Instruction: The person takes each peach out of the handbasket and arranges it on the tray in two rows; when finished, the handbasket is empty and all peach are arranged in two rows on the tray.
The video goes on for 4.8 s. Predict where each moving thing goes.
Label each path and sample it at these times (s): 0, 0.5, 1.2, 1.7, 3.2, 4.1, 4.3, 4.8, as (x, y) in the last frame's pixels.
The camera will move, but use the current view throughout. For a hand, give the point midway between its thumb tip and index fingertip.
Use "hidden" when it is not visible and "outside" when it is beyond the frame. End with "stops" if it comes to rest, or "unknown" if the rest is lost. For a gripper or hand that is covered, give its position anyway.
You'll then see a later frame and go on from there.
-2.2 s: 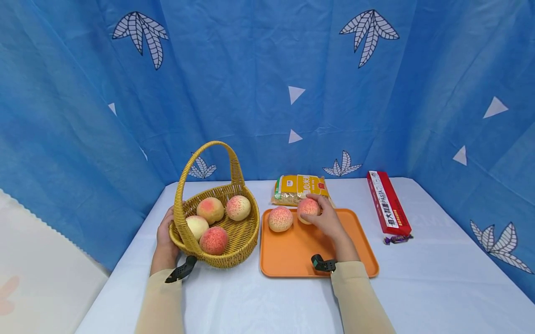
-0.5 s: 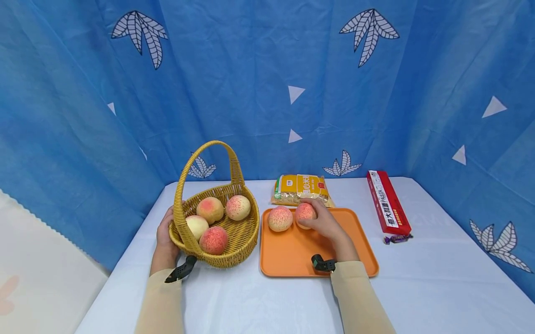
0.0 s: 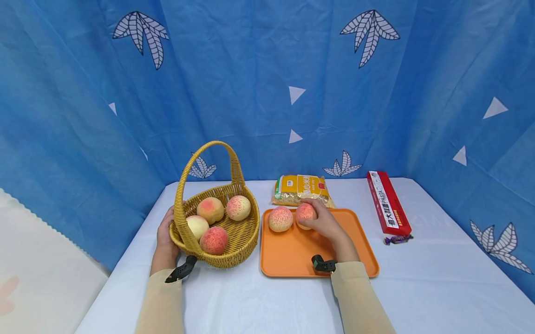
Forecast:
right hand: (300, 211) (301, 209) (299, 206) (297, 203) (287, 203) (280, 206) (279, 206) (274, 208)

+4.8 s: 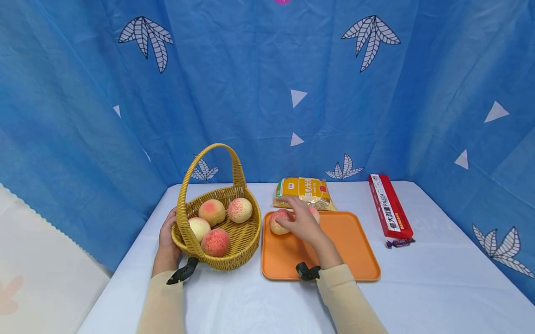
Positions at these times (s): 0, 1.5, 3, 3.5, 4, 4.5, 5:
right hand: (275, 210) (262, 215) (243, 229) (238, 233) (231, 237) (225, 237) (218, 240)

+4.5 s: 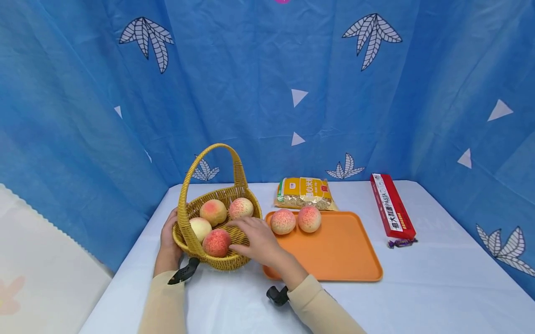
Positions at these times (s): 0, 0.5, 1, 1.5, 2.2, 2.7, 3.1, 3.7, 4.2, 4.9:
right hand: (226, 237) (219, 240) (217, 240) (214, 242) (212, 243) (213, 245) (214, 245) (217, 244) (218, 241) (216, 238)

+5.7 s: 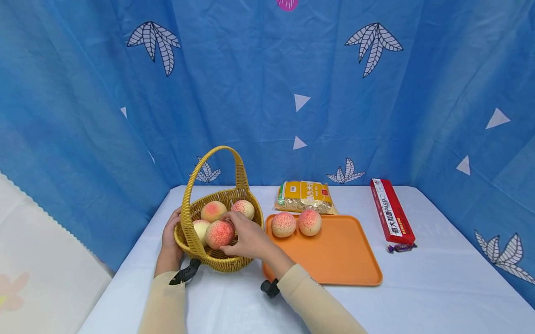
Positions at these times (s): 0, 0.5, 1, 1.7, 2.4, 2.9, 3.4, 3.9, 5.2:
reddish peach: (220, 235) (220, 234) (221, 233) (221, 232) (222, 232) (223, 232) (225, 232) (229, 232) (236, 228)
right hand: (219, 235) (219, 235) (219, 234) (220, 233) (221, 233) (222, 234) (226, 233) (229, 232) (236, 227)

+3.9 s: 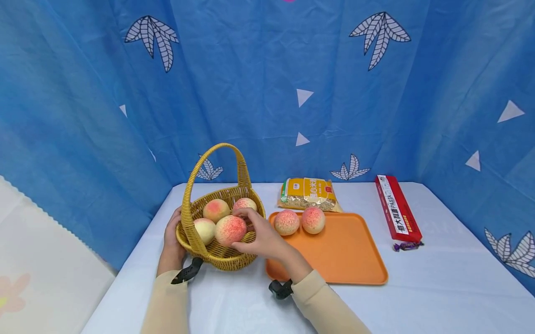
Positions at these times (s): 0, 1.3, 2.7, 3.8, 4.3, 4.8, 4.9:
reddish peach: (231, 231) (238, 227) (267, 208) (294, 200) (303, 200) (316, 199) (320, 199)
right hand: (231, 231) (238, 226) (264, 207) (291, 198) (301, 195) (313, 195) (316, 195)

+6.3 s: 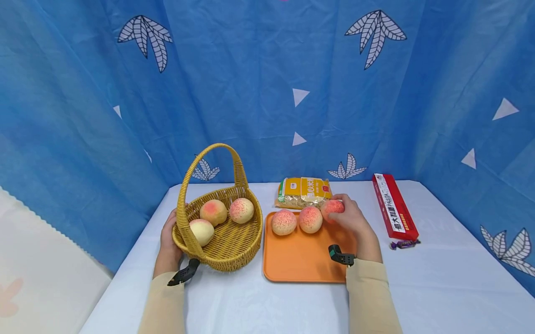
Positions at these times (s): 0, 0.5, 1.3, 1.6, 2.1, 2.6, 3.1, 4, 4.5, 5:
right hand: (332, 207) (333, 213) (332, 213) (331, 213) (331, 208) (328, 202) (322, 198) (301, 200) (293, 202) (288, 203)

